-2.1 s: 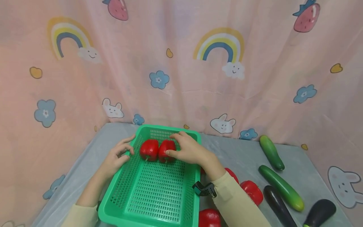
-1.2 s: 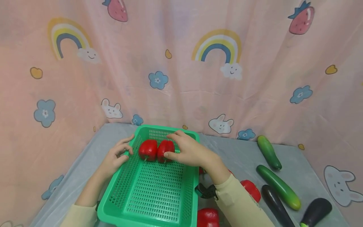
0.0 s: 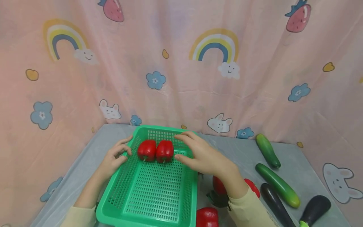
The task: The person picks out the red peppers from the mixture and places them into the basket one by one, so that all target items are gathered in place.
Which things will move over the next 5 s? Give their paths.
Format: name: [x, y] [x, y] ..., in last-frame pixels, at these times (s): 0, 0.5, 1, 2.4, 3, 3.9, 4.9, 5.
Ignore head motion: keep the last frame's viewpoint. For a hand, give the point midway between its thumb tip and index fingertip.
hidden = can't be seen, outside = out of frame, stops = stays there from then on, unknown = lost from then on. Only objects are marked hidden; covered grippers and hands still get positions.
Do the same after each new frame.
right hand: [180, 146] [192, 147] [198, 147] [204, 148] [198, 157] [199, 161] [202, 158] [201, 158]

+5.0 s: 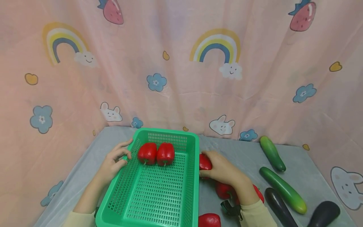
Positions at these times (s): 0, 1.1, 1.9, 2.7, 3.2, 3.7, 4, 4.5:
red bell pepper: [204, 163] [213, 152] [216, 144] [208, 142] [195, 142] [182, 138] [175, 137] [164, 141]
right hand: [203, 161] [214, 148] [217, 140] [208, 138] [194, 139] [180, 136] [174, 135] [163, 139]

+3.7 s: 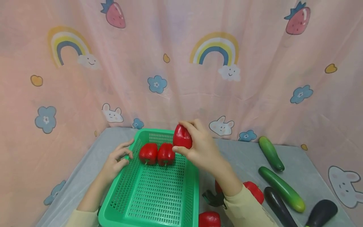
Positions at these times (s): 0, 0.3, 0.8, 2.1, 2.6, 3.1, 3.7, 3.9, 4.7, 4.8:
red bell pepper: [183, 137] [176, 137] [165, 141] [143, 154] [142, 162] [145, 165] [142, 175] stops
right hand: [181, 136] [174, 135] [164, 139] [144, 153] [142, 161] [145, 162] [144, 166] [144, 170] [146, 174] [146, 173]

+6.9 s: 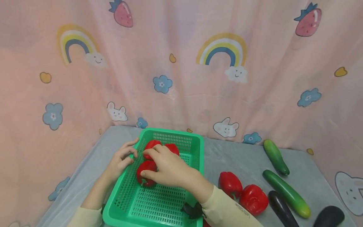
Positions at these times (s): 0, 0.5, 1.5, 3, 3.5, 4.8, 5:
right hand: [149, 163] [160, 160] [176, 158] [207, 165] [216, 169] [224, 170] [225, 171]

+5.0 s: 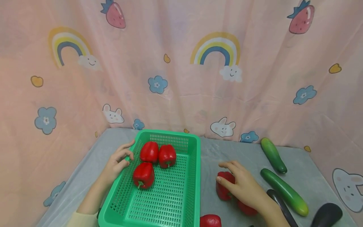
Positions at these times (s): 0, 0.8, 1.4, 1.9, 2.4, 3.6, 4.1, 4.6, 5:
red bell pepper: [226, 186] [226, 186] [226, 187] [225, 186] [222, 181] [220, 176] [218, 170] [211, 165] [203, 162]
right hand: [222, 171] [223, 182] [224, 184] [223, 183] [222, 175] [222, 171] [223, 169] [216, 163] [207, 160]

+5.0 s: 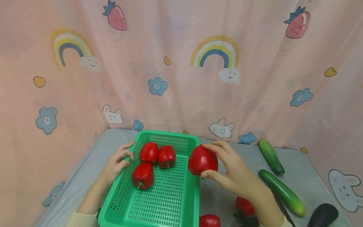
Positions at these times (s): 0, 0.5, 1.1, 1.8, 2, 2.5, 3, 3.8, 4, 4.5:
red bell pepper: [203, 161] [193, 158] [181, 158] [171, 157] [170, 158] [167, 162] [162, 165] [161, 170] stops
right hand: [207, 160] [196, 157] [183, 156] [173, 154] [170, 155] [167, 159] [163, 162] [161, 167] [162, 168] [162, 171]

